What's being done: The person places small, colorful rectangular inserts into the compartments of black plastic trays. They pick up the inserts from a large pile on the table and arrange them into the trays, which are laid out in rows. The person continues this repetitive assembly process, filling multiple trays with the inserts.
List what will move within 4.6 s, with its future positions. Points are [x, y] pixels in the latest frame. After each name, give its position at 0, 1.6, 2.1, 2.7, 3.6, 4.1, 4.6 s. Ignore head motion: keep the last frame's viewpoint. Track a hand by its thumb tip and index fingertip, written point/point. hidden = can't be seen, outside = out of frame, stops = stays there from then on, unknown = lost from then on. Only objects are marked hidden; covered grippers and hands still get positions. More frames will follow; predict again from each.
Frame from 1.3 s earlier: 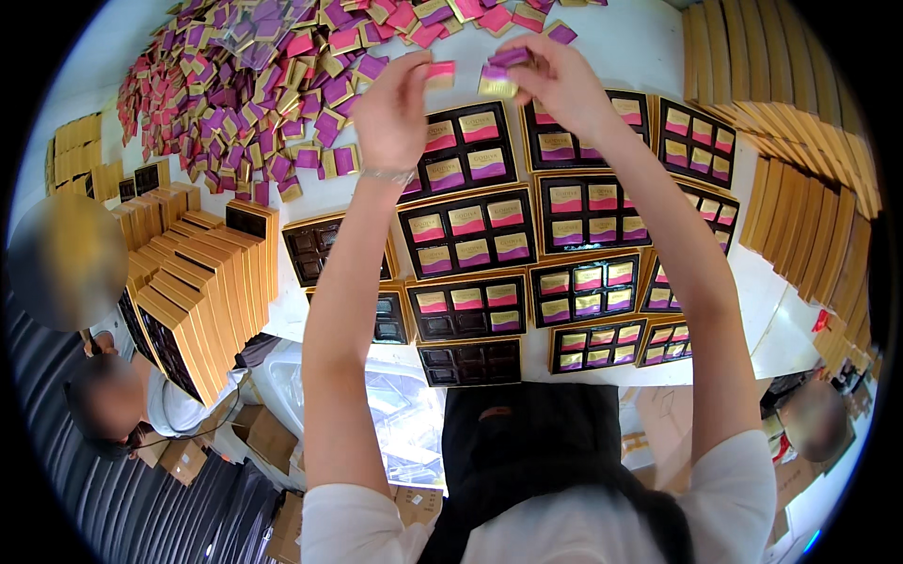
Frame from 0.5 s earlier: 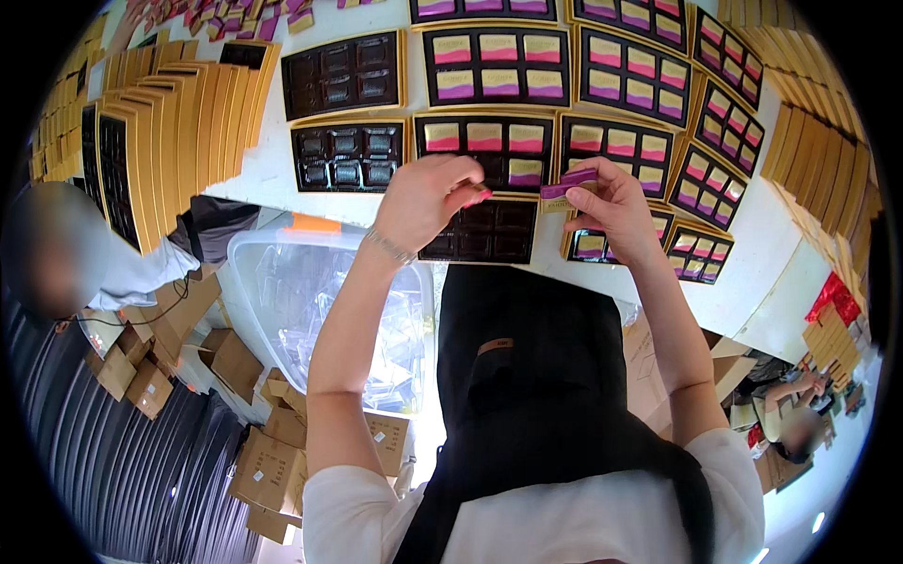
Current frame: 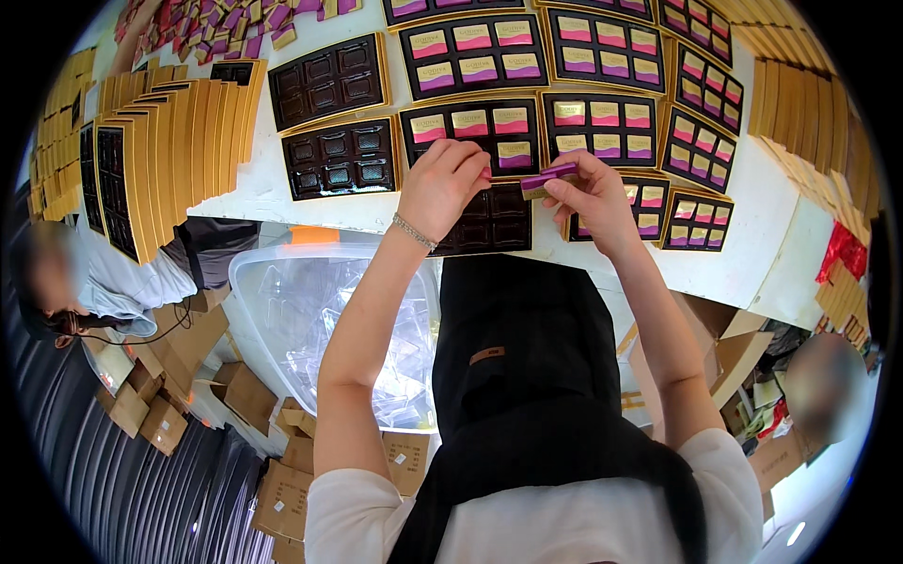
pink and gold insert: [484, 175] hidden hidden [535, 198] stops
purple and gold insert: [538, 186] hidden hidden [432, 161] stops
purple and gold insert: [560, 171] hidden hidden [472, 157] stops
pink and gold insert: hidden hidden hidden hidden [416, 197] [428, 212] [462, 208]
pink and gold insert: hidden hidden hidden hidden [470, 200] [464, 208] [499, 205]
left hand: [484, 178]/[488, 156] [470, 217]/[445, 167] [475, 226]/[447, 173] outside [428, 210]/[411, 179] [453, 219]/[416, 204] [496, 249]/[460, 214]
right hand: [548, 182]/[548, 170] [482, 232]/[479, 174] [481, 266]/[476, 189] outside [487, 210]/[469, 199] [491, 270]/[477, 213] [503, 269]/[498, 209]

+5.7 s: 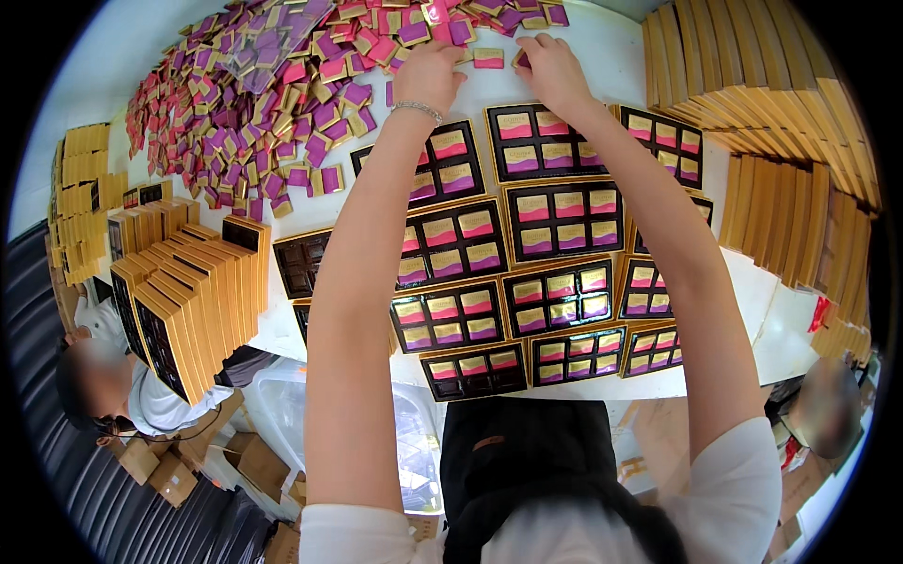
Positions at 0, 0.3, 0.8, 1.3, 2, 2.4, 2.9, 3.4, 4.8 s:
purple and gold insert: [523, 61] [537, 64] [520, 107] [486, 387] stops
purple and gold insert: hidden [444, 81] [403, 98] [439, 388] [444, 388] stops
pink and gold insert: [488, 58] [488, 58] [488, 58] [488, 58] [488, 58] [488, 58] [493, 62] hidden [348, 244]
purple and gold insert: hidden hidden hidden hidden hidden hidden [523, 28] hidden [509, 385]
left hand: [453, 74]/[451, 49] [435, 83]/[436, 68] [405, 99]/[384, 76] [451, 381]/[443, 381] [460, 390]/[468, 371] [448, 367]/[437, 344] [486, 69]/[491, 51] [496, 57]/[492, 48] [355, 264]/[351, 233]
right hand: [520, 66]/[518, 48] [544, 65]/[536, 53] [529, 106]/[520, 85] [491, 387]/[493, 383] [487, 408]/[481, 374] [532, 288]/[524, 243] [526, 46]/[521, 27] [556, 96]/[552, 83] [500, 298]/[494, 263]

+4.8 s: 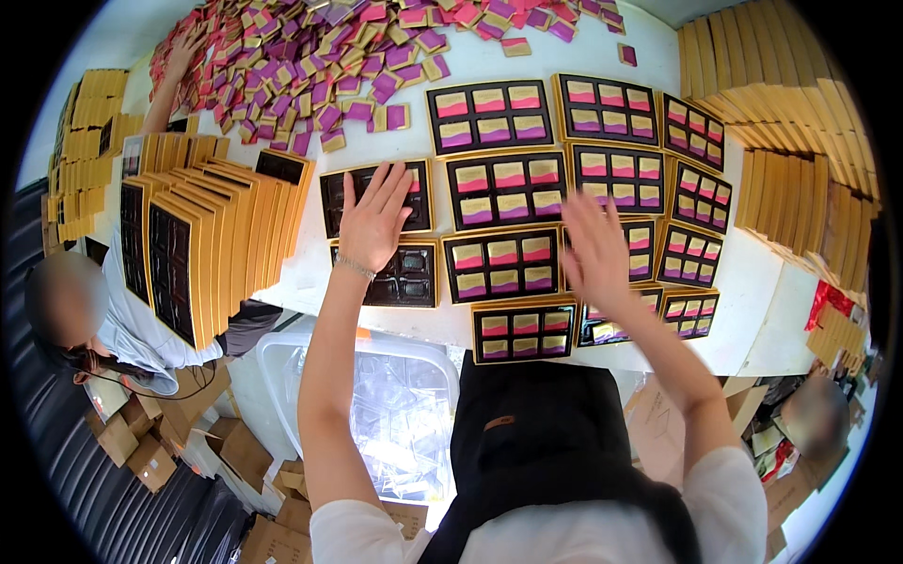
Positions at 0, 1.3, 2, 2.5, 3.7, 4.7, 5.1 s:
pink and gold insert: hidden [537, 48] [369, 180] stops
pink and gold insert: hidden [470, 28] [344, 184] hidden hidden [342, 185] [342, 185]
pink and gold insert: hidden hidden hidden hidden [458, 29] [360, 254] [357, 255]
pink and gold insert: hidden hidden hidden hidden [513, 1] [388, 259] [392, 257]
pink and gold insert: hidden hidden hidden hidden [528, 19] [393, 271] [404, 259]
left hand: [407, 207]/[410, 173] [469, 45]/[465, 27] [337, 185]/[329, 175] [372, 215]/[353, 179] [459, 19]/[450, 17] [359, 254]/[350, 253] [398, 274]/[374, 246]
right hand: [562, 248]/[565, 209] [532, 45]/[538, 37] [374, 178]/[377, 161] [391, 241]/[378, 182] [514, 9]/outside [413, 248]/[392, 258] [413, 237]/[392, 232]

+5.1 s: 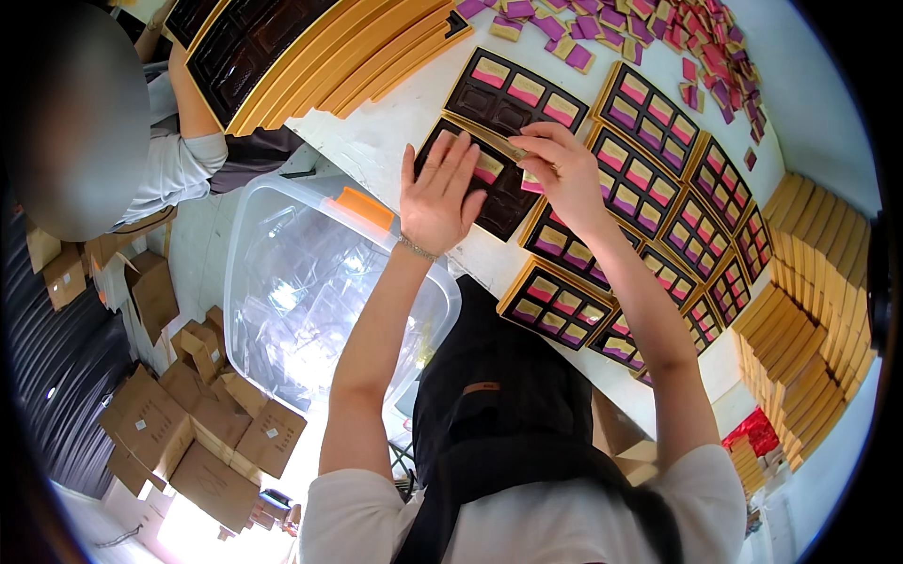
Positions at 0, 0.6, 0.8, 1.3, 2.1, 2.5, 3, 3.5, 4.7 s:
purple and gold inserts: hidden hidden hidden hidden hidden hidden hidden [646, 75] [488, 109]
purple and gold insert: hidden hidden hidden hidden hidden hidden [740, 115] [675, 99] [550, 134]
purple and gold insert: hidden hidden hidden hidden hidden hidden hidden [700, 99] [537, 104]
left hand: [479, 187]/[477, 147] [471, 234]/[482, 160] [491, 229]/[487, 154] [600, 136]/[604, 84] [701, 107]/[713, 94] [689, 105]/[692, 81] [690, 81]/[688, 67] [648, 70]/[642, 69] [492, 94]/[502, 90]
right hand: [524, 163]/[511, 146] [487, 243]/[508, 184] [491, 244]/[515, 176] [703, 107]/[717, 101] [733, 148]/[755, 135] [724, 119]/[736, 104] [734, 120]/[744, 109] [693, 98]/[679, 92] [538, 104]/[541, 96]

